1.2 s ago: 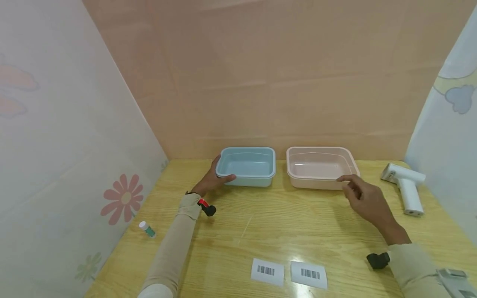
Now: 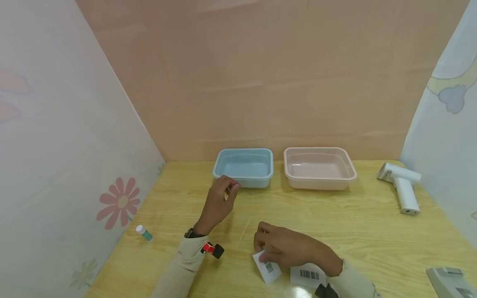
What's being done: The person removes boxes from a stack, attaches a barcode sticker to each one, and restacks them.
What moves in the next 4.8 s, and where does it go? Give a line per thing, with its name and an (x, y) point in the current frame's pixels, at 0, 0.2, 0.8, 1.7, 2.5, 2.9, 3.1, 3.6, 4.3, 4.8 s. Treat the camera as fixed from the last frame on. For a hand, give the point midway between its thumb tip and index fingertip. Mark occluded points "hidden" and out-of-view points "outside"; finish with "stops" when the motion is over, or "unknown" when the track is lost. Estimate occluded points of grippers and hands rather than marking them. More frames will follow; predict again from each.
white barcode sticker: (268, 267) (266, 229) (276, 205) (270, 206) (269, 220) (266, 222) (270, 225) (273, 215) (267, 179) (247, 183)
white sticker backing paper: hidden hidden hidden hidden hidden hidden (257, 230) (270, 247) (264, 261) (264, 261)
left hand: (243, 189) (258, 205) (263, 210) (266, 216) (266, 218) (269, 222) (269, 225) (263, 244) (248, 217) (234, 186)
right hand: (263, 261) (274, 225) (290, 200) (279, 202) (271, 222) (277, 223) (281, 223) (286, 209) (284, 184) (264, 186)

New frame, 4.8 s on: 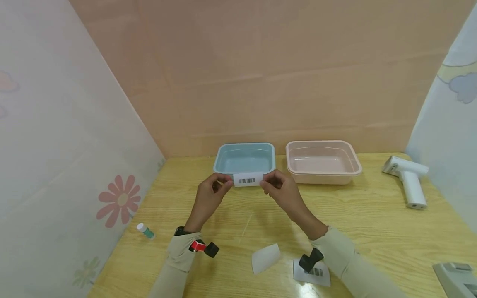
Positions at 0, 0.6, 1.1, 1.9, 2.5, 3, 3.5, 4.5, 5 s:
left hand: (235, 183) (234, 186) (234, 185) (227, 168) (231, 168) stops
right hand: (265, 183) (261, 188) (258, 189) (257, 186) stops

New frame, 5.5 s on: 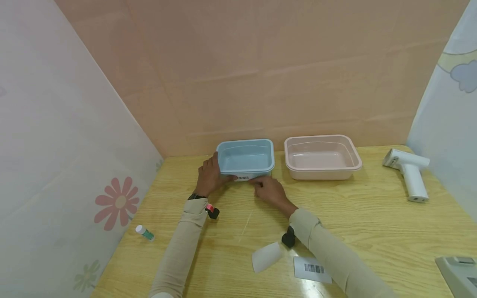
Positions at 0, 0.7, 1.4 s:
right hand: (256, 185) (248, 188) (243, 186)

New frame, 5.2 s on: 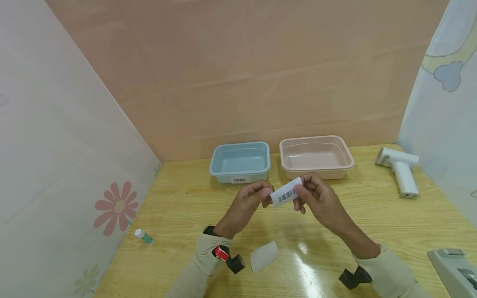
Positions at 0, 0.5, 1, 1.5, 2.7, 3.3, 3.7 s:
white barcode sticker: (286, 193) (287, 193) (283, 197) (281, 204) (294, 229) (339, 159) (326, 161)
left hand: (275, 195) (277, 195) (283, 200) (286, 202) (303, 250) (303, 224) (293, 171)
right hand: (302, 190) (303, 188) (297, 191) (284, 195) (313, 227) (364, 162) (346, 167)

